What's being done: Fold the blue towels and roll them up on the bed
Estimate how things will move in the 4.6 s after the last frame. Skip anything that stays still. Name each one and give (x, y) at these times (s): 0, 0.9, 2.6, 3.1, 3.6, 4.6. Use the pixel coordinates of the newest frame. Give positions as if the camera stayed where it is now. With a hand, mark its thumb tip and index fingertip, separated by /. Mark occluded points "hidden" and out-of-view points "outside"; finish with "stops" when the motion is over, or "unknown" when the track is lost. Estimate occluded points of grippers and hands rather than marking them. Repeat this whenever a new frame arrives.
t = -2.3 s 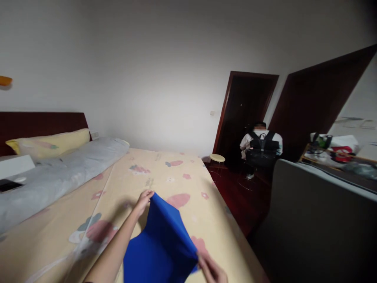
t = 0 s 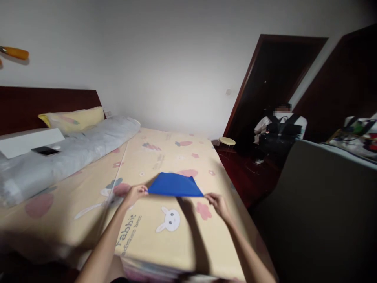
blue towel: (175, 185) (173, 220) (173, 215) (171, 218) (172, 219) (173, 207)
left hand: (150, 193)/(147, 191) (155, 241)/(157, 232) (160, 221)/(163, 209) (141, 238)/(138, 240) (148, 239)/(150, 228) (162, 205)/(166, 196)
right hand: (205, 194)/(204, 199) (195, 248)/(191, 242) (190, 217)/(193, 208) unknown

